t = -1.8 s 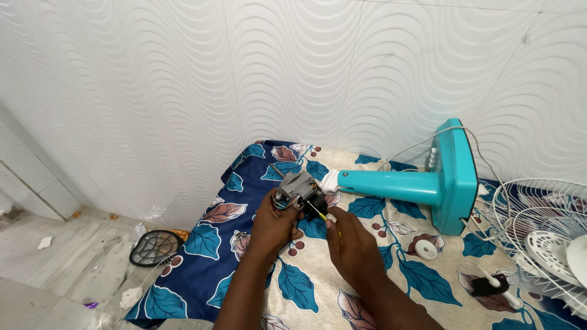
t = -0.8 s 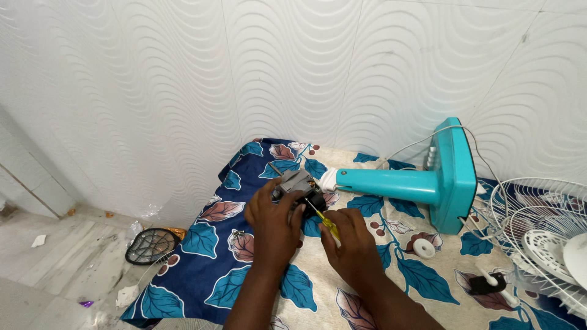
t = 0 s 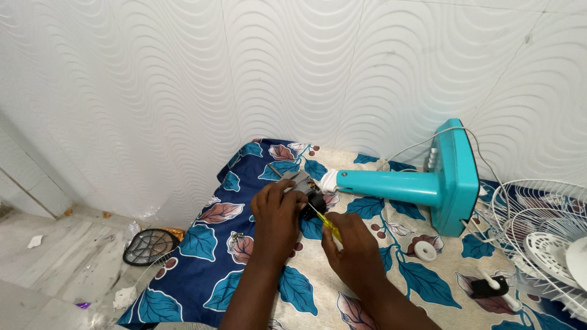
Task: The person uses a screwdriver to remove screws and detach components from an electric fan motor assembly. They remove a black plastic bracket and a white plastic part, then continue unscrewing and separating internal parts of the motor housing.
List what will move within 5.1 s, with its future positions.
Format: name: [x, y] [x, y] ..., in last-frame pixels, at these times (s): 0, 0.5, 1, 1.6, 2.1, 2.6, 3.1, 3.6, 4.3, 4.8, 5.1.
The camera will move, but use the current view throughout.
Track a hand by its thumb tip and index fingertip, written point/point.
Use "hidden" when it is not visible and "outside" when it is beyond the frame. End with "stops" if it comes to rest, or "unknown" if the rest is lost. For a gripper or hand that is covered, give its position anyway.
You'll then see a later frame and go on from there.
yellow screwdriver: [329, 226] [332, 225] [331, 229] [330, 225] [330, 229] [331, 229] [340, 228] [340, 231] [345, 233] [346, 234] [341, 238]
left hand: [303, 207]/[304, 195] [302, 213]/[307, 199] [303, 212]/[308, 194] [305, 207]/[307, 197] [303, 212]/[309, 195] [305, 213]/[308, 197] [304, 204]/[306, 196] [308, 208]/[311, 201] [326, 226]/[327, 214] [326, 227]/[327, 217] [322, 228]/[323, 223]
right hand: [324, 232]/[329, 216] [326, 227]/[330, 211] [326, 232]/[327, 216] [324, 229]/[329, 213] [324, 231]/[324, 217] [325, 233]/[327, 218] [330, 230]/[339, 211] [337, 233]/[340, 211] [330, 230]/[331, 221] [330, 230]/[332, 224] [327, 236]/[327, 229]

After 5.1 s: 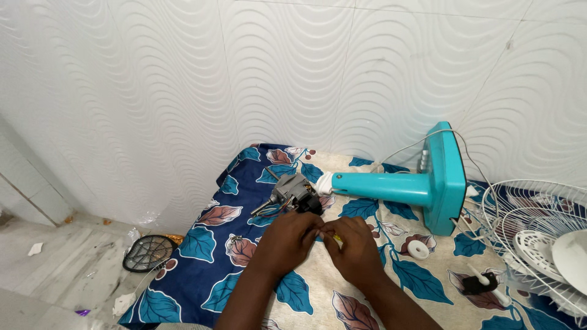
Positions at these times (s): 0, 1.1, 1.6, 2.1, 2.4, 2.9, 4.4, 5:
yellow screwdriver: [337, 238] [349, 242] stops
left hand: [318, 229]/[319, 224] [269, 249]/[265, 236] [266, 247]/[268, 239] [247, 249]/[243, 243] [239, 248]/[238, 239] [238, 248]/[236, 239] [294, 201]/[295, 216] [298, 204]/[302, 203]
right hand: [323, 236]/[323, 229] [286, 252]/[286, 242] [272, 253]/[275, 247] [273, 251]/[275, 248] [272, 248]/[275, 246] [306, 231]/[306, 225] [316, 230]/[314, 198] [318, 229]/[326, 197]

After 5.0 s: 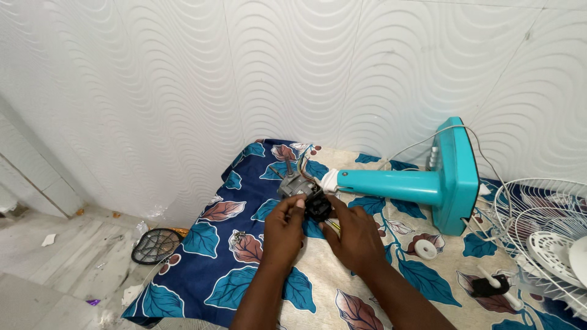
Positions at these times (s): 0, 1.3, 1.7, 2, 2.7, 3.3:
left hand: [302, 202]/[306, 201] [300, 193]/[291, 203] [301, 195]/[285, 194] stops
right hand: [323, 227]/[331, 195] [340, 228]/[336, 214] [336, 230]/[336, 219] [329, 239]/[327, 227] [326, 227]/[330, 215] [327, 226]/[330, 217]

